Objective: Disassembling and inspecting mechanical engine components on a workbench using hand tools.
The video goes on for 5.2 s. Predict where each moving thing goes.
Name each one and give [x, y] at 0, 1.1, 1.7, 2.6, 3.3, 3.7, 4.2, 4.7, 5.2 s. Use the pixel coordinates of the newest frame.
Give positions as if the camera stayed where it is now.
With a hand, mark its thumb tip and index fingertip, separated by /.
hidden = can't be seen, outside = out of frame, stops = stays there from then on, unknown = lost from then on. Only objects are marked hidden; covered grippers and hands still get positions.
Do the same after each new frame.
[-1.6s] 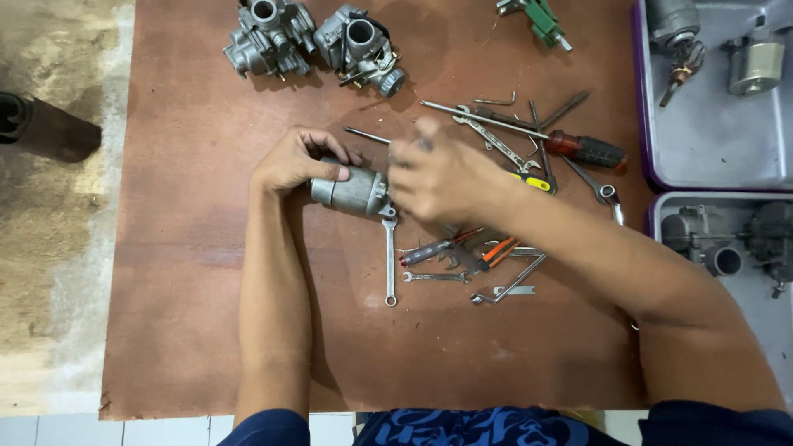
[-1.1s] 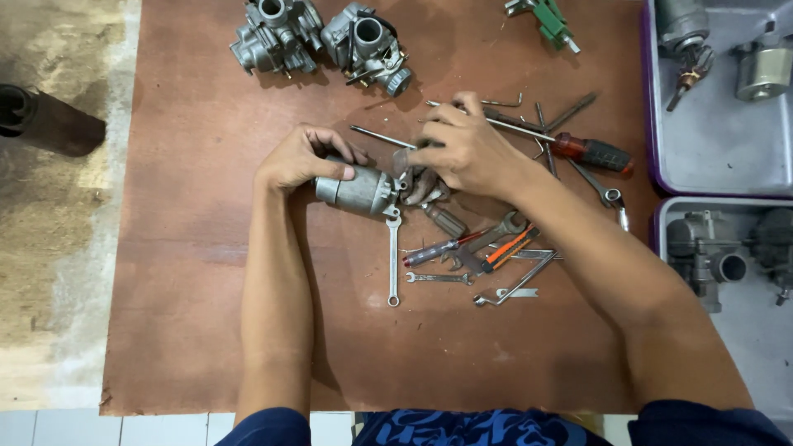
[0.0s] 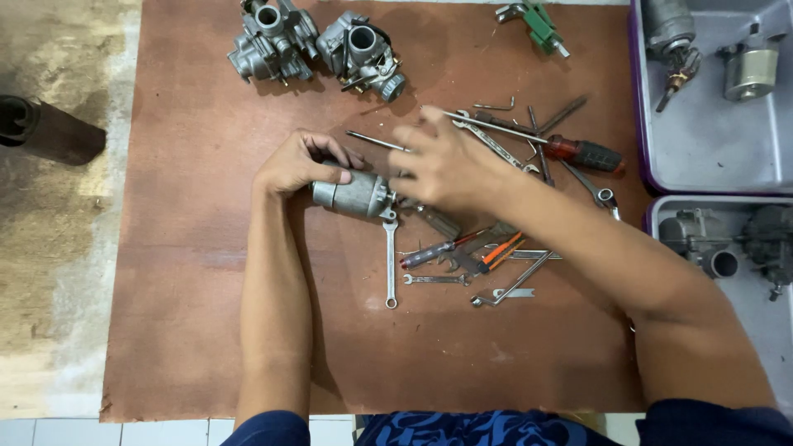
right hand: [400, 177]/[400, 177] [404, 173]/[408, 175] [398, 193]/[400, 197] [401, 177]/[393, 177] [400, 180]/[402, 185] [397, 193]/[395, 201] [409, 164]/[405, 163] [445, 197]/[426, 172] [446, 191]/[433, 181]

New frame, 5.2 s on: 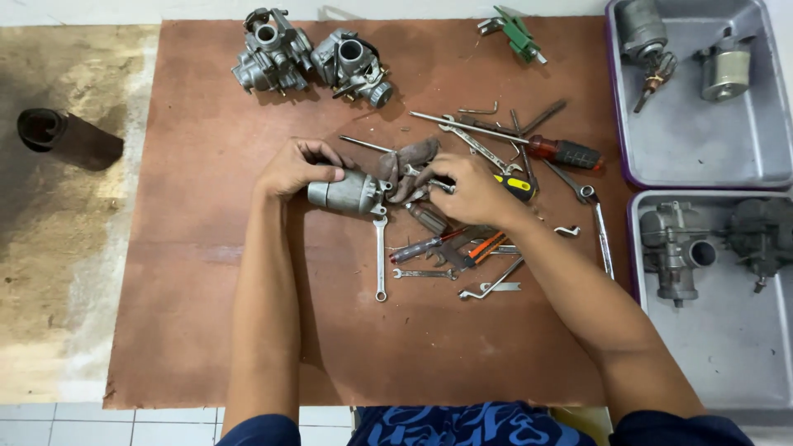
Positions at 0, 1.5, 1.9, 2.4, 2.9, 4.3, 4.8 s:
grey cylindrical starter motor: [347, 193] [366, 192] stops
small silver open-end wrench: [432, 182] [428, 182] [427, 187] [401, 218] [403, 153] [416, 219] [411, 211]
left hand: [346, 180]/[345, 163] [344, 155]/[348, 174] [347, 158]/[345, 180] [347, 159]/[343, 181] [349, 162]/[345, 181] [348, 166]/[343, 183] [348, 170]/[345, 181]
right hand: [431, 193]/[418, 184] [418, 195]/[412, 185] [420, 186]/[413, 183] [399, 219]/[390, 216] [399, 155]/[399, 158] [410, 222]/[408, 205] [405, 209]/[403, 197]

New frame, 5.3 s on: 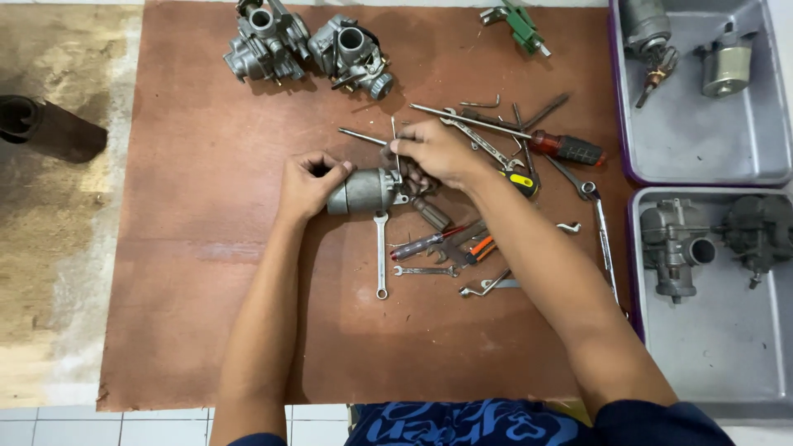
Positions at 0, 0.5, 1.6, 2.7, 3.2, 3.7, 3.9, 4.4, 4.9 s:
small silver open-end wrench: [396, 151] [427, 167] [419, 213] [408, 218] [404, 150] [427, 149] [426, 168] [417, 173] [426, 173]
right hand: [394, 144]/[396, 154] [414, 166]/[414, 173] [410, 212]/[410, 198] [411, 224]/[400, 207] [405, 149]/[408, 161] [425, 156]/[419, 161] [409, 191]/[409, 183] [402, 190]/[403, 190] [424, 171]/[428, 189]

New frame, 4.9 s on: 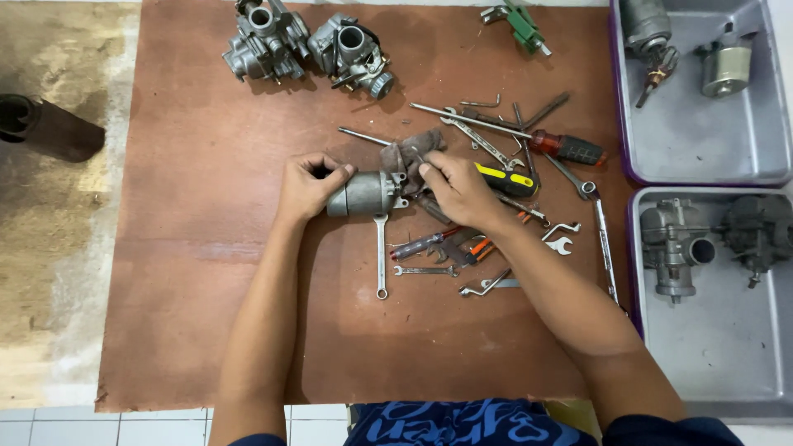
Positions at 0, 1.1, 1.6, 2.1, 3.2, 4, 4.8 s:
small silver open-end wrench: [425, 173] [426, 201] [406, 216] [402, 151] [415, 217] [412, 147] [405, 217]
right hand: [422, 171]/[427, 189] [410, 199]/[409, 194] [408, 214]/[402, 210] [398, 158]/[398, 157] [406, 212]/[405, 206] [406, 146]/[410, 151] [411, 230]/[398, 212]

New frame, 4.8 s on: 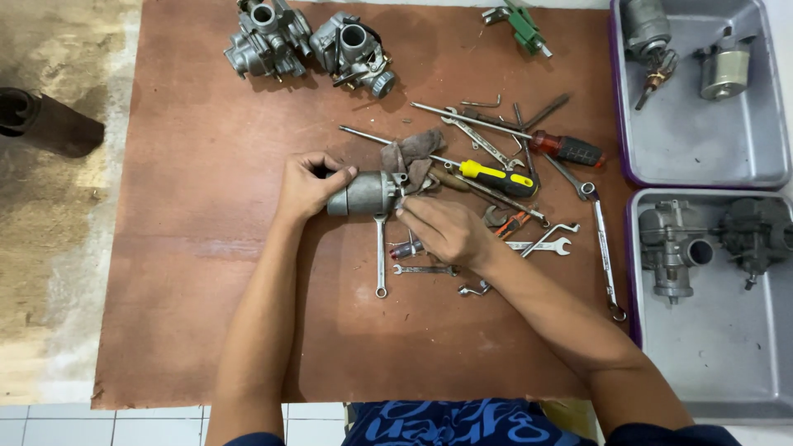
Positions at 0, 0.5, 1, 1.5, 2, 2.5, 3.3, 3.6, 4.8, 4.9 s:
small silver open-end wrench: [406, 217] [409, 214] [397, 155] [429, 209] [408, 219] [407, 222] [397, 151] [428, 152] [408, 224] [411, 224]
right hand: [412, 230]/[399, 212] [412, 203]/[404, 196] [390, 159]/[393, 162] [412, 201]/[411, 196] [412, 225]/[400, 212] [411, 230]/[396, 212] [392, 155]/[396, 156] [411, 162]/[411, 157] [418, 244]/[398, 217] [415, 235]/[400, 216]

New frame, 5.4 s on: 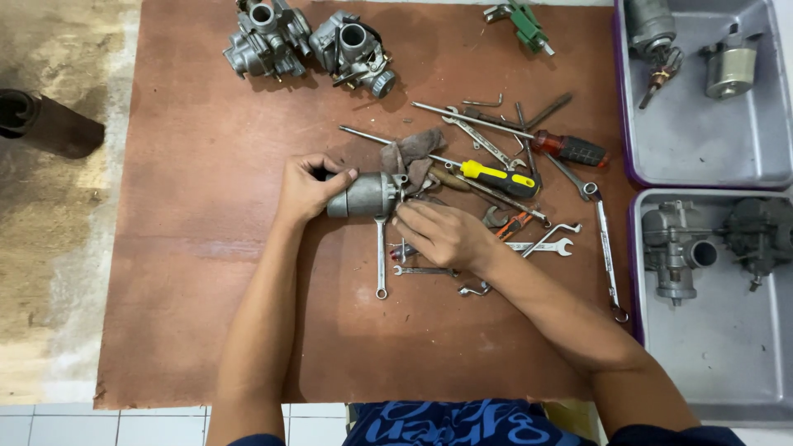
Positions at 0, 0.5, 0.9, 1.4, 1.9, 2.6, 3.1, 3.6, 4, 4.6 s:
small silver open-end wrench: [403, 225] [416, 157] [409, 156] [398, 158] [397, 163] [432, 209] [405, 223] [400, 156] [425, 144] [420, 222]
right hand: [403, 229]/[393, 221] [400, 173]/[405, 171] [407, 162]/[406, 160] [394, 162]/[394, 158] [394, 165]/[397, 165] [417, 201]/[412, 194] [405, 224]/[397, 216] [397, 160]/[399, 162] [416, 150]/[419, 157] [408, 215]/[405, 203]

